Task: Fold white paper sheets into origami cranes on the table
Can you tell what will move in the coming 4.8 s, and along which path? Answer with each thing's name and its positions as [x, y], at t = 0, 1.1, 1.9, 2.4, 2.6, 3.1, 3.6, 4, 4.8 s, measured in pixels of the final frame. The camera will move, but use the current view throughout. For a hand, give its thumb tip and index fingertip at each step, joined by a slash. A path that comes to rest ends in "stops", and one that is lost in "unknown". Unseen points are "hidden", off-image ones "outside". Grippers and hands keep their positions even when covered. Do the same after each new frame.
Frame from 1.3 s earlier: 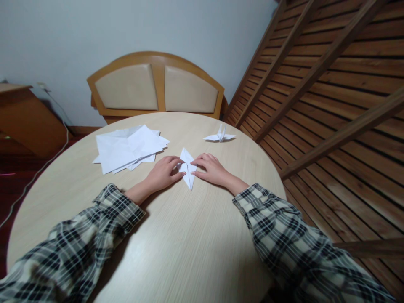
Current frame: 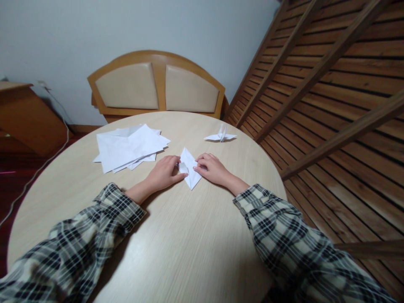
left hand: [187, 174]/[183, 164] [180, 180]/[183, 170] [178, 176]/[187, 162] [177, 172]/[187, 163] [178, 169]/[186, 163] [179, 166]/[184, 162] [178, 164]/[183, 161] [176, 166]/[182, 160] [178, 160]/[178, 166]
right hand: [194, 168]/[197, 171] [194, 169]/[198, 172] [196, 165]/[193, 165] [195, 162]/[192, 166] [194, 164]/[191, 166] [199, 168]/[191, 166] [197, 162]/[198, 170] stops

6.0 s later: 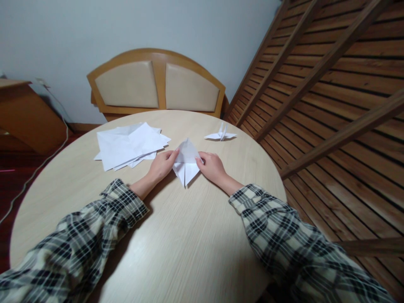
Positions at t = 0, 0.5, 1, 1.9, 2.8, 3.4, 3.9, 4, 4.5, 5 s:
left hand: [180, 149]/[178, 162] [174, 153]/[178, 162] [180, 160]/[185, 161] unknown

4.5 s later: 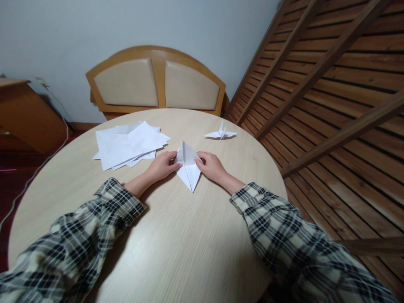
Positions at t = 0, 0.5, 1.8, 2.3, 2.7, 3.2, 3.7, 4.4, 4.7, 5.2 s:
right hand: [195, 159]/[193, 163] [197, 153]/[195, 162] [196, 164]/[191, 157] [194, 165]/[193, 163] [194, 166]/[191, 165] [194, 165]/[189, 167] [191, 168]/[185, 166] [190, 162]/[182, 155] [193, 159]/[184, 150] [199, 155]/[196, 141]

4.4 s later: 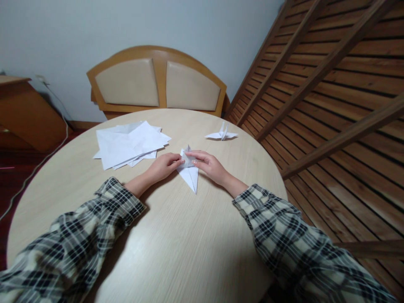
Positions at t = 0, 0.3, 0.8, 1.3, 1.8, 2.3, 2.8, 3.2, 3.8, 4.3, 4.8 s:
partly folded white origami paper: [189, 168] [190, 168] [190, 167] [189, 166] [189, 167] [189, 169] [190, 169] [189, 170] [188, 167] [190, 162] [190, 160]
left hand: [183, 161]/[180, 168] [185, 162]/[179, 168] [183, 161]/[178, 167] [182, 163]/[184, 151] [182, 164]/[184, 150] [184, 163]/[187, 161] [188, 170]/[190, 160] [188, 169]/[190, 160] [190, 173]/[191, 161] [185, 166]/[191, 163] [180, 167]/[188, 165]
right hand: [191, 162]/[183, 155] [193, 159]/[185, 150] [200, 155]/[197, 142] [197, 163]/[194, 157] [196, 162]/[194, 161] [196, 163]/[193, 163] [195, 164]/[189, 160] [195, 164]/[189, 161] [198, 161]/[193, 161] [204, 161]/[195, 161] [203, 161]/[197, 164]

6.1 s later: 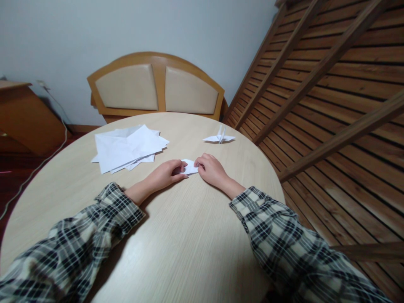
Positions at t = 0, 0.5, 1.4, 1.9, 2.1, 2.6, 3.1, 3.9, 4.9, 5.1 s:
left hand: [186, 175]/[183, 173] [186, 174]/[184, 174] [180, 169]/[186, 168] [180, 169]/[187, 168] [178, 170]/[188, 168] [176, 170]/[184, 171] [178, 171]/[185, 171] [182, 170]/[182, 172] [186, 173]/[190, 173] [184, 170]/[184, 173]
right hand: [201, 165]/[195, 168] [192, 166]/[194, 168] [191, 168]/[195, 170] [194, 169]/[194, 169] [196, 170]/[193, 169] stops

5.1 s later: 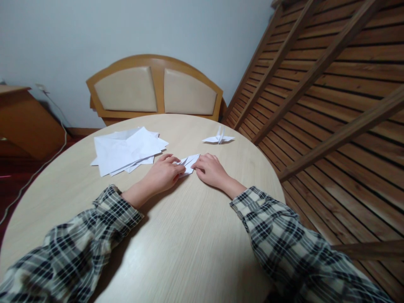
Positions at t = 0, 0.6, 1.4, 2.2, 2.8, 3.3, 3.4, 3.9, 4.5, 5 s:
left hand: [183, 172]/[183, 174] [180, 175]/[179, 173] [177, 170]/[178, 170] [176, 170]/[180, 167] [176, 171]/[182, 172] stops
right hand: [197, 169]/[191, 169] [189, 175]/[191, 174] [191, 169]/[192, 172] [191, 169]/[194, 170] [192, 169]/[193, 169] [192, 169]/[193, 169] [192, 169]/[193, 169] [194, 166]/[192, 164] [190, 172]/[189, 165] [192, 172]/[190, 169]

